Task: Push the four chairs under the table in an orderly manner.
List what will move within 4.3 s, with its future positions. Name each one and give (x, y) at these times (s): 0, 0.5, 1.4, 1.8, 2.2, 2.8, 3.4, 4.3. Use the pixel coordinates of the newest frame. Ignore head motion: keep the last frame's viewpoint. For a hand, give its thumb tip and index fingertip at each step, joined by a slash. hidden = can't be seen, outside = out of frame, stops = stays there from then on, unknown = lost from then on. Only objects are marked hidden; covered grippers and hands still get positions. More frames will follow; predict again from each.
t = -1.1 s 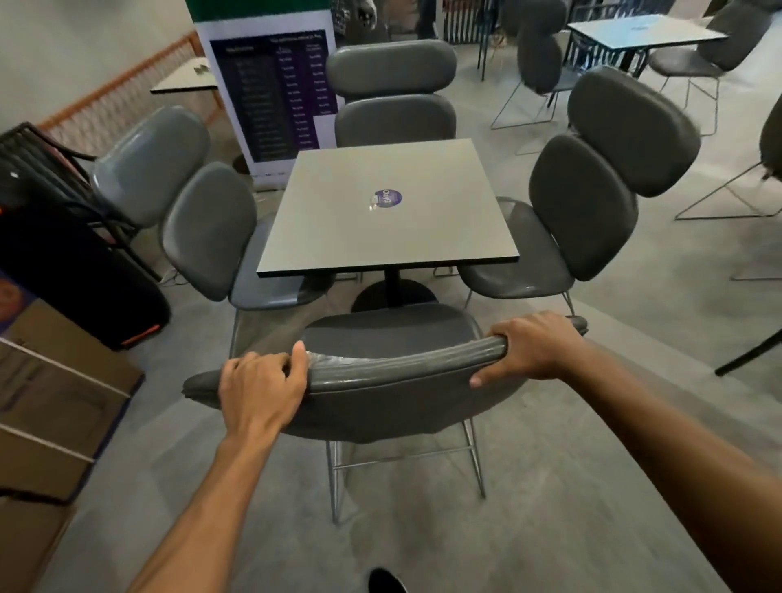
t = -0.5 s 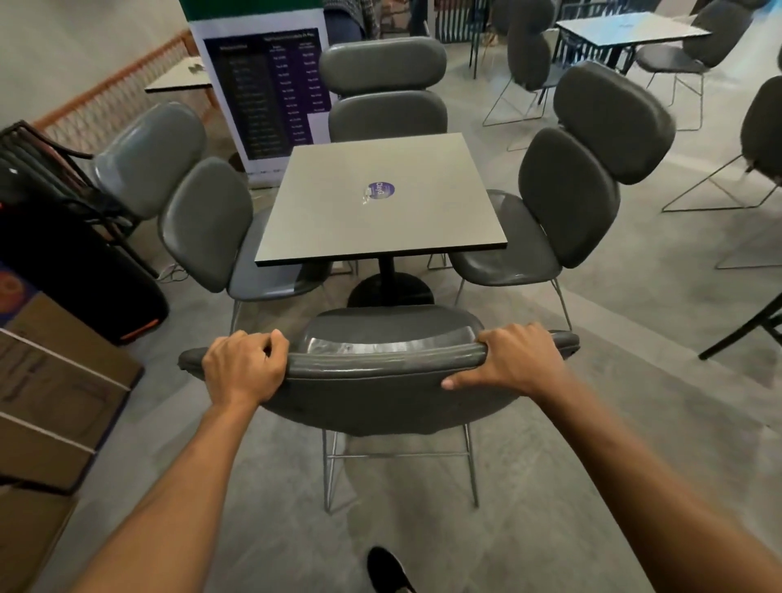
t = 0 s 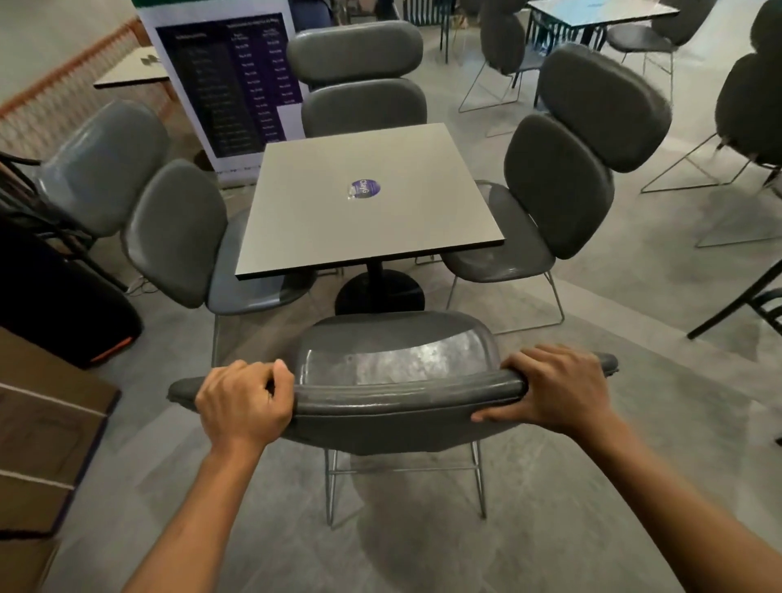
gray padded chair with metal legs: (393, 410) (392, 359) (413, 375) (419, 376) (426, 378) (426, 390) (410, 357) (410, 376)
left hand: (276, 357)/(274, 393) (302, 306)/(299, 340) (300, 327)/(303, 359) (308, 319)/(308, 357) (311, 319)/(308, 357) (313, 332)/(307, 372) (301, 303)/(290, 338) (296, 326)/(297, 356)
right hand: (479, 409)/(515, 375) (480, 336)/(511, 309) (485, 349)/(515, 324) (485, 348)/(514, 321) (487, 349)/(517, 321) (491, 363)/(517, 327) (471, 334)/(508, 310) (474, 356)/(504, 317)

